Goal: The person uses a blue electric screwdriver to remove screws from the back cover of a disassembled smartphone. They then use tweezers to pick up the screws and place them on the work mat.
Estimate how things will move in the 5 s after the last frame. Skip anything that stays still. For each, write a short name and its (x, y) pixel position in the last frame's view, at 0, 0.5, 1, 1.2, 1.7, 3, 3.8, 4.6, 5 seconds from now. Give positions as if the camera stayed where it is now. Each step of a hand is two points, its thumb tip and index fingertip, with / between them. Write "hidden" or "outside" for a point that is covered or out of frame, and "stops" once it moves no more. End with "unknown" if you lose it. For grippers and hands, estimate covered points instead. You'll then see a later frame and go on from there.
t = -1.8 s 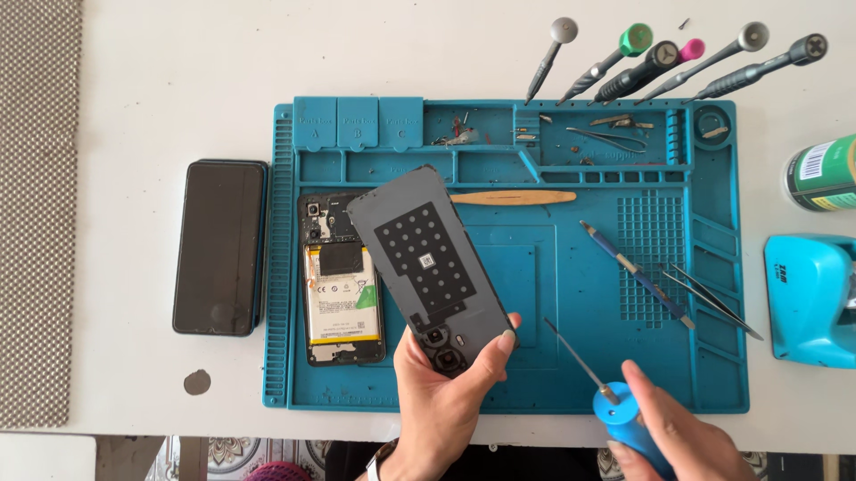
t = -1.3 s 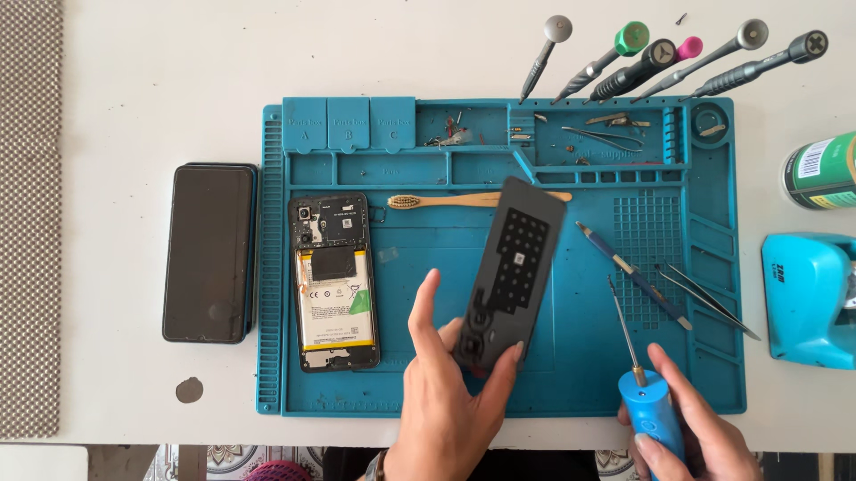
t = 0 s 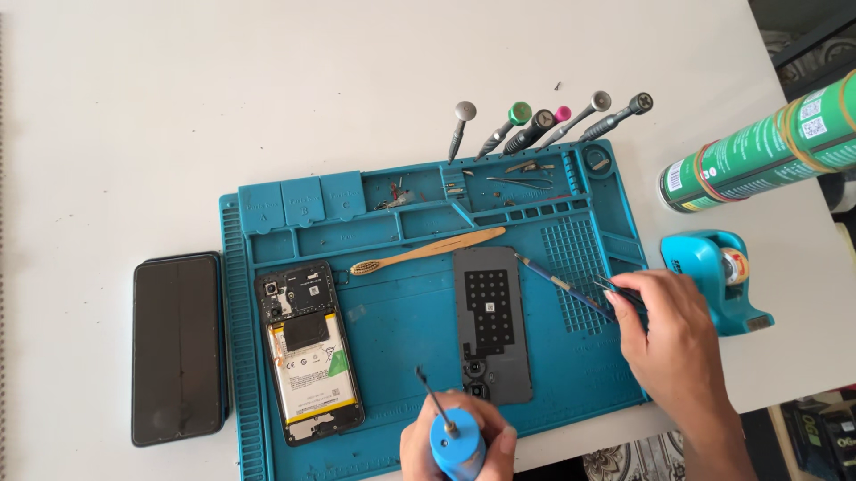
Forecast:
blue electric screwdriver: (457, 445) (463, 439) (407, 449) (407, 450) (462, 442) (486, 445) (492, 442) (508, 439) (510, 438)
curved metal tweezers: (621, 294) (549, 322) (487, 359) (504, 365) (530, 389) (604, 343) (526, 365) (538, 367) (543, 362)
left hand: (508, 424)/(477, 417) (496, 438)/(477, 425) (444, 444)/(429, 436) (456, 435)/(431, 432) (530, 441)/(498, 426) (544, 444)/(506, 423) (537, 446)/(504, 427) (529, 427)/(521, 422) (535, 436)/(522, 422)
right hand: (610, 296)/(619, 280) (542, 330)/(547, 310) (485, 378)/(484, 360) (509, 372)/(492, 361) (544, 378)/(532, 367) (613, 360)/(566, 345) (538, 385)/(512, 373) (546, 377)/(534, 400) (552, 365)/(537, 390)

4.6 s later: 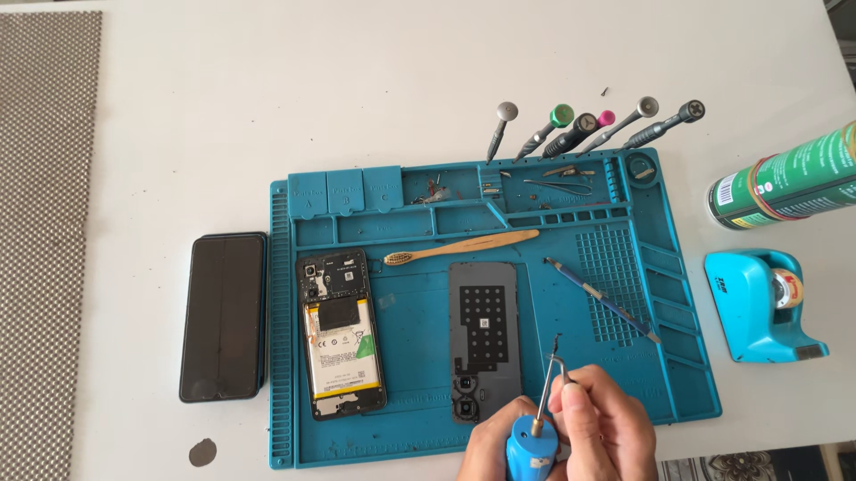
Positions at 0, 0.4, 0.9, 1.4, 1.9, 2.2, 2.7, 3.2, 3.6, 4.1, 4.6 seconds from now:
dark gray phone back cover: (484, 341) (484, 341) (484, 341) (484, 341) (484, 341) (491, 351) (488, 389) (420, 345) (368, 347) (371, 328) (376, 329)
blue electric screwdriver: (531, 449) (533, 449) (568, 470) (548, 450) (588, 403) (545, 404) (584, 387) (549, 418) (548, 412) (570, 440) (580, 437)
curved metal tweezers: (567, 382) (572, 377) (658, 295) (593, 275) stops
left hand: (553, 439)/(545, 434) (559, 450)/(546, 434) (568, 458)/(566, 460) (571, 455)/(556, 429) (523, 399)/(463, 327) (498, 407)/(470, 341) (497, 410)/(423, 345) (420, 372)/(383, 335) (458, 381)/(456, 355) (455, 378)/(443, 347) (461, 380)/(453, 355)
right hand: (573, 389)/(560, 412) (580, 378)/(563, 402) (664, 302)/(640, 325) (586, 313)/(604, 276) (581, 417)/(564, 368) (528, 413)/(531, 345) (598, 365)/(538, 348) (550, 432)/(513, 391) (549, 429)/(511, 366) (573, 457)/(547, 405) (587, 460)/(562, 402)

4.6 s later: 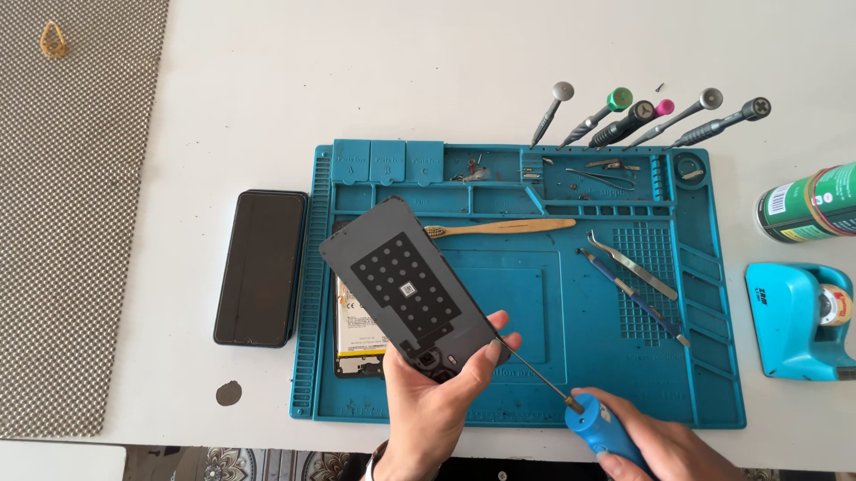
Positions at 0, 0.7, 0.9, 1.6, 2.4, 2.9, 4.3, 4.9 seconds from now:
dark gray phone back cover: (411, 293) (432, 297) (430, 297) (438, 280) (440, 282) (461, 284) (443, 318) (445, 320)
blue electric screwdriver: (602, 429) (624, 424) (621, 426) (600, 423) (604, 407) (617, 385) (633, 423) (633, 422)
left hand: (492, 347)/(487, 323) (502, 363)/(497, 327) (506, 370)/(501, 332) (501, 351)/(498, 337) (499, 357)/(496, 341) (510, 366)/(509, 352) stops
right hand: (607, 452)/(586, 393) (627, 454)/(613, 385) (623, 455)/(609, 387) (601, 444)/(592, 378) (604, 437)/(602, 367) (610, 419)/(616, 344) (638, 458)/(622, 381) (633, 453)/(619, 372)

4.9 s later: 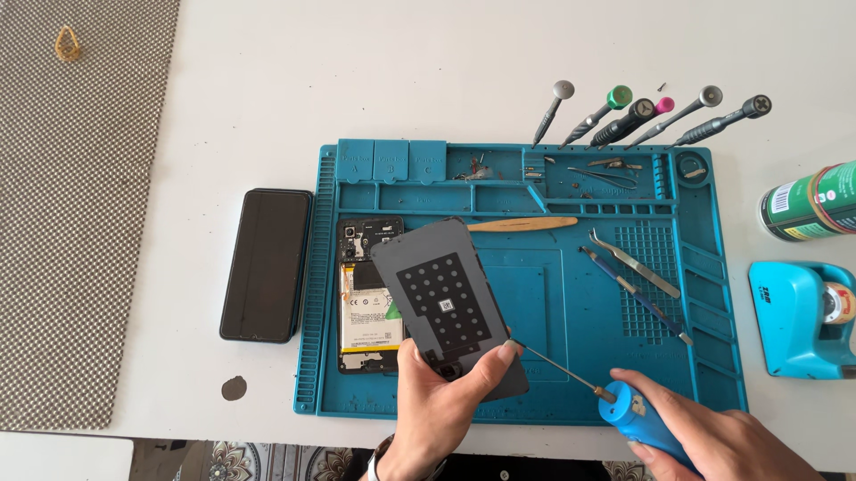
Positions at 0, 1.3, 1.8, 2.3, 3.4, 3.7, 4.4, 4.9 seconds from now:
dark gray phone back cover: (448, 313) (460, 314) (460, 313) (461, 314) (456, 314) (457, 313) (459, 315) (473, 318)
blue electric screwdriver: (638, 418) (635, 410) (632, 408) (632, 406) (633, 403) (633, 401) (635, 400) (673, 404)
right hand: (638, 449)/(624, 368) (638, 441)/(624, 368) (636, 439)/(623, 366) (635, 437)/(622, 362) (635, 434)/(622, 360) (636, 433)/(623, 359) (637, 431)/(625, 356) (668, 430)/(650, 361)

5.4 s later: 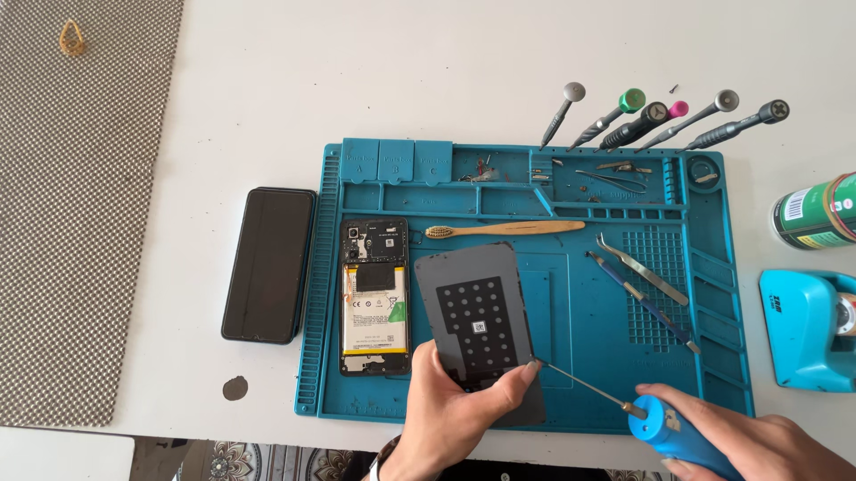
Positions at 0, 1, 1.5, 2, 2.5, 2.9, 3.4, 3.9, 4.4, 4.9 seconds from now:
dark gray phone back cover: (479, 335) (479, 340) (476, 337) (473, 339) (474, 342) (472, 342) (472, 345) (475, 343) (462, 339) (447, 331)
blue electric screwdriver: (671, 432) (669, 421) (667, 429) (664, 432) (663, 432) (663, 432) (660, 432) (651, 419) (650, 429) (632, 422)
left hand: (532, 374)/(523, 363) (530, 377)/(518, 377) (528, 373)/(523, 368) (522, 372)/(515, 375) (521, 376)/(514, 376) (521, 373)/(514, 376) (525, 376)/(514, 373) (529, 375)/(518, 371) (517, 367)/(508, 365) (503, 358)/(498, 352)
right hand: (674, 462)/(652, 393) (672, 456)/(652, 383) (672, 458)/(651, 389) (666, 466)/(649, 391) (665, 466)/(650, 391) (662, 469)/(650, 391) (662, 470)/(648, 392) (656, 453)/(641, 376) (658, 465)/(643, 385) (633, 450)/(623, 373)

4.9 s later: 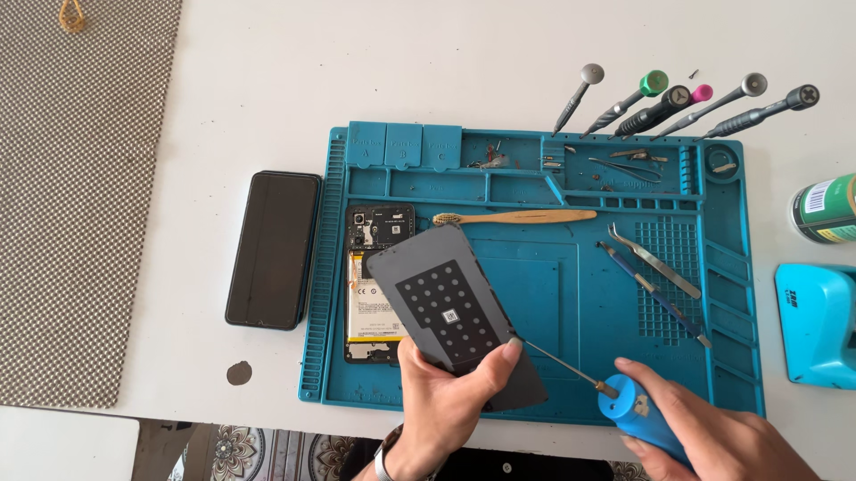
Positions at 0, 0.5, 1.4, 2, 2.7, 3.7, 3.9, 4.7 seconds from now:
dark gray phone back cover: (455, 321) (455, 322) (445, 317) (451, 315) (482, 325) (483, 342) stops
blue electric screwdriver: (638, 414) (634, 410) (601, 397) (612, 392) (663, 404) (668, 420) (667, 416) (696, 397)
left hand: (512, 349)/(506, 342) (512, 348)/(506, 344) (501, 336)/(497, 336) (504, 339)/(500, 340) (526, 349)/(524, 321) (530, 356)/(530, 340) (530, 357)/(528, 339) (531, 359)/(523, 356)
right hand: (638, 442)/(631, 366) (634, 440)/(627, 363) (598, 423)/(602, 349) (610, 424)/(610, 344) (660, 424)/(649, 357) (673, 450)/(653, 370) (675, 449)/(654, 370) (696, 424)/(682, 347)

